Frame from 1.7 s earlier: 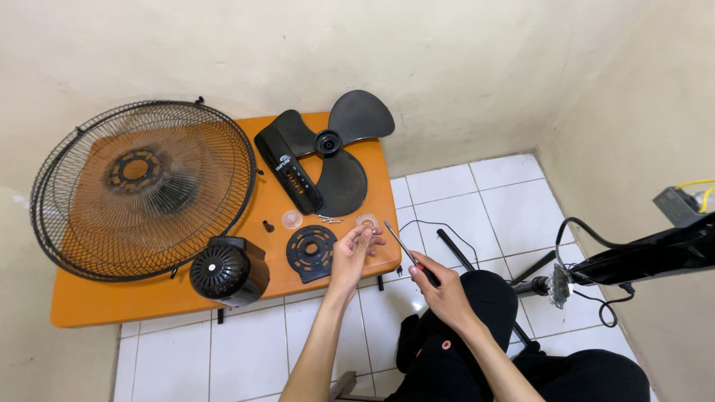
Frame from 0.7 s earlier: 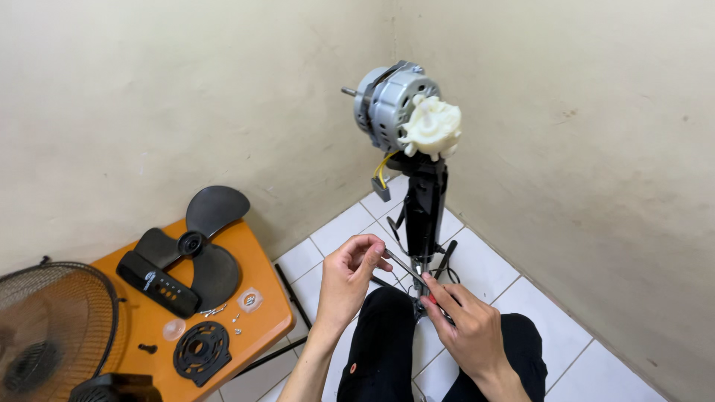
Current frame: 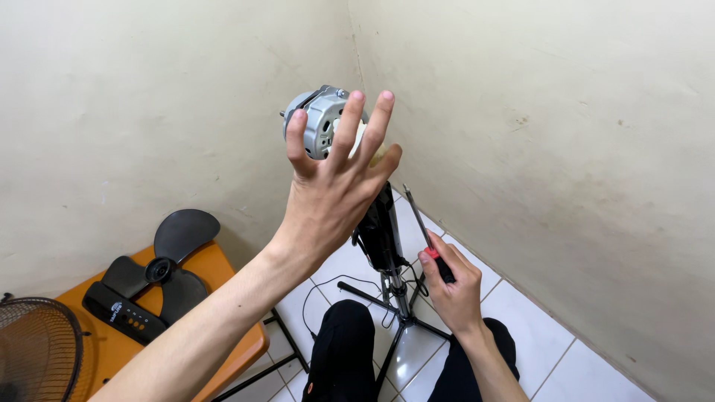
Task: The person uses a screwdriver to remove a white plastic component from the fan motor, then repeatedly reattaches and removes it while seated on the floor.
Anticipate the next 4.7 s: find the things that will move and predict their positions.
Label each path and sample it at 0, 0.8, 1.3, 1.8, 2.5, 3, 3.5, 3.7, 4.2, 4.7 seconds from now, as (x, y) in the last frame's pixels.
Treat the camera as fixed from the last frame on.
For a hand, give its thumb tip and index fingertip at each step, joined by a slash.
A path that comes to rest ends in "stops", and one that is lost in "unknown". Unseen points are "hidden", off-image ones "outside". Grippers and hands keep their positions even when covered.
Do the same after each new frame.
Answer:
red and black screwdriver: (430, 246) (413, 223) (407, 224) (399, 227) (398, 230) (399, 228) (397, 228) (398, 229) (396, 231) (397, 226)
left hand: (368, 162)/(371, 158) (367, 165)/(367, 162) (358, 174)/(353, 172) (351, 164)/(347, 163) (347, 188)/(342, 183) (347, 178)/(342, 176) (340, 188)/(338, 182) (333, 190)/(335, 181) (335, 182)/(332, 177) (342, 183)/(332, 175)
right hand: (421, 255)/(428, 229) (403, 230)/(407, 209) (399, 226)/(403, 209) (392, 228)/(395, 212) (389, 229)/(392, 211) (389, 227)/(392, 210) (389, 226)/(390, 211) (387, 236)/(403, 215) (392, 240)/(410, 220) (388, 233)/(398, 217)

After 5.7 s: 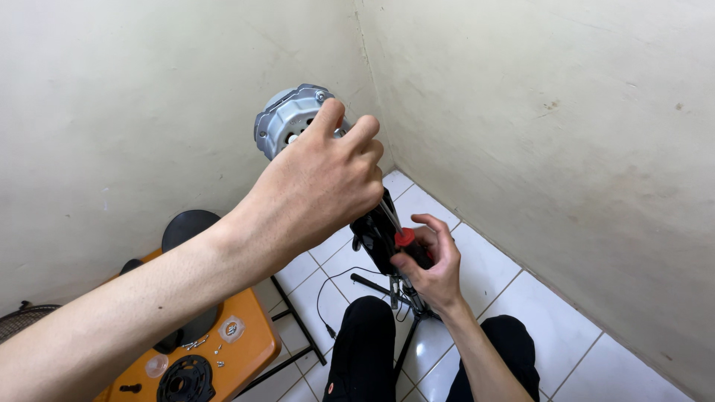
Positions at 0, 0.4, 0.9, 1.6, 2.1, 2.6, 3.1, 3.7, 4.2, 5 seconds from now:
red and black screwdriver: (404, 237) (414, 230) (409, 234) (422, 233) (407, 237) (404, 245) (401, 243) (407, 241) (405, 252) (414, 248)
silver fan motor with white gearbox: (296, 122) (295, 123) (297, 124) (293, 127) (291, 125) (291, 129) (287, 128) (292, 129) (298, 133) (294, 139)
left hand: (341, 187)/(327, 184) (352, 180)/(376, 160) (365, 177)/(417, 159) (348, 176)/(354, 170) (335, 187)/(318, 187) (339, 188)/(321, 189) (346, 185)/(325, 186) (354, 187)/(329, 187) (360, 182)/(333, 185) (358, 192)/(337, 191)
right hand: (394, 257)/(410, 221) (404, 239)/(415, 222) (403, 249)/(401, 237) (410, 240)/(428, 225) (399, 248)/(402, 234) (411, 239)/(397, 245) (396, 254)/(396, 239) (397, 251)/(400, 234) (409, 260)/(403, 247) (425, 249)/(402, 254)

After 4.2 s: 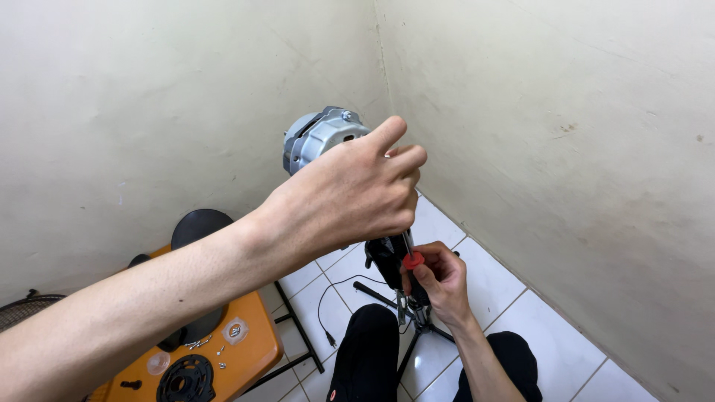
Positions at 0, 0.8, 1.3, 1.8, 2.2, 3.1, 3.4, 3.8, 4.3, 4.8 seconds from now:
red and black screwdriver: (412, 260) (422, 257) (431, 237) (424, 256) (422, 248) (425, 246) (419, 257) (431, 245) stops
left hand: (378, 189)/(353, 190) (375, 199)/(356, 196) (378, 193)/(358, 194) (371, 198)/(360, 196) (366, 206)/(349, 200) (367, 193)/(351, 196) (372, 199)/(351, 198) (385, 190)/(361, 193) (381, 189)/(354, 194) (386, 189)/(358, 193)
right hand: (417, 268)/(410, 255) (434, 258)/(409, 262) (422, 247)/(433, 234) (422, 278)/(424, 246) (414, 258)/(420, 244) (417, 257)/(424, 246) (428, 257)/(408, 256) (414, 257)/(431, 237) (423, 255)/(423, 247) (420, 250)/(430, 227)

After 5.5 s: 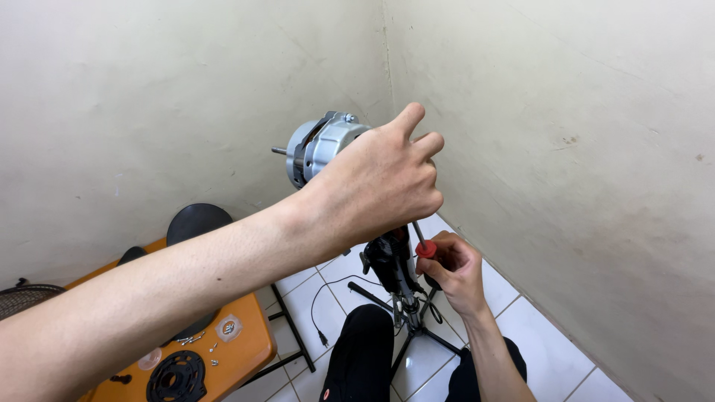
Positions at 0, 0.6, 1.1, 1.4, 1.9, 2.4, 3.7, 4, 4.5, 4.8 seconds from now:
red and black screwdriver: (426, 249) (503, 212) (439, 198) (445, 183) (441, 187) (467, 189) (504, 142) (504, 158) (482, 158) (476, 159)
silver fan motor with white gearbox: (325, 145) (378, 170) (376, 170) (378, 159) (380, 155) (376, 154) (395, 148) (398, 150) (389, 155) (386, 155)
left hand: (394, 195)/(369, 195) (389, 236)/(426, 148) (394, 212)/(392, 124) (407, 202)/(385, 116) (399, 201)/(387, 116) (388, 199)/(383, 118) (427, 182)/(399, 109) (428, 185)/(399, 108) (404, 205)/(385, 109) (408, 200)/(385, 107)
right hand: (419, 261)/(425, 253) (461, 206)/(471, 178) (400, 208)/(434, 151) (406, 195)/(439, 138) (402, 198)/(441, 151) (412, 198)/(436, 149) (475, 144)/(459, 151) (465, 163)/(466, 128) (436, 168)/(449, 137) (429, 173)/(445, 142)

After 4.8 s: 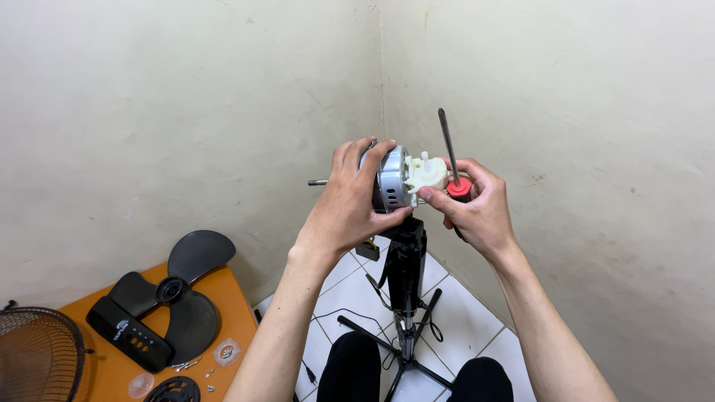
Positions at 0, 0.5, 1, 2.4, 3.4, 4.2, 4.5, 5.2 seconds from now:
red and black screwdriver: (457, 182) (446, 186) (438, 215) (489, 195) (446, 203) (454, 228) (449, 224) (453, 222)
silver fan motor with white gearbox: (390, 176) (386, 179) (379, 185) (418, 181) (383, 183) (379, 189) (379, 191) (389, 189)
left hand: (406, 212)/(391, 141) (411, 209)/(391, 144) (384, 230)/(381, 157) (405, 207)/(408, 142) (402, 222)/(383, 155) (385, 227)/(370, 167) (393, 233)/(361, 170) (427, 238)/(374, 174)
right hand: (422, 191)/(433, 170) (412, 198)/(434, 179) (405, 225)/(416, 198) (454, 207)/(459, 180) (417, 208)/(422, 186) (419, 230)/(419, 199) (417, 231)/(413, 213) (423, 229)/(419, 221)

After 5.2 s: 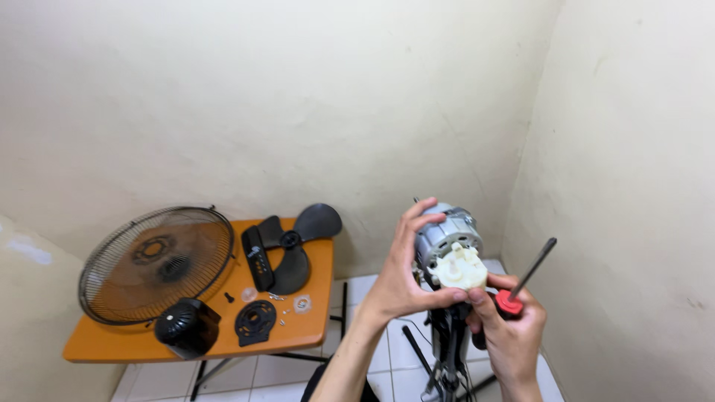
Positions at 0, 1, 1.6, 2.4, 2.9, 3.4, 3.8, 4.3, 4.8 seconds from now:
red and black screwdriver: (513, 297) (520, 303) (495, 285) (495, 358) (548, 302) (558, 252) (542, 208) (561, 207) (587, 219)
silver fan motor with white gearbox: (448, 238) (445, 242) (436, 234) (448, 244) (449, 241) (461, 240) (461, 229) (476, 227) (498, 232)
left hand: (462, 299)/(439, 219) (466, 277)/(443, 210) (445, 268)/(419, 202) (402, 299)/(384, 244) (394, 271)/(392, 227) (417, 254)/(420, 223) (430, 270)/(416, 226) (446, 265)/(434, 214) (428, 252)/(421, 213)
right hand: (475, 289)/(478, 279) (491, 291)/(502, 276) (465, 276)/(468, 255) (482, 371)/(495, 348) (477, 296)/(530, 294) (521, 259)/(544, 232) (524, 224)/(524, 196) (542, 224)/(542, 197) (573, 221)/(568, 210)

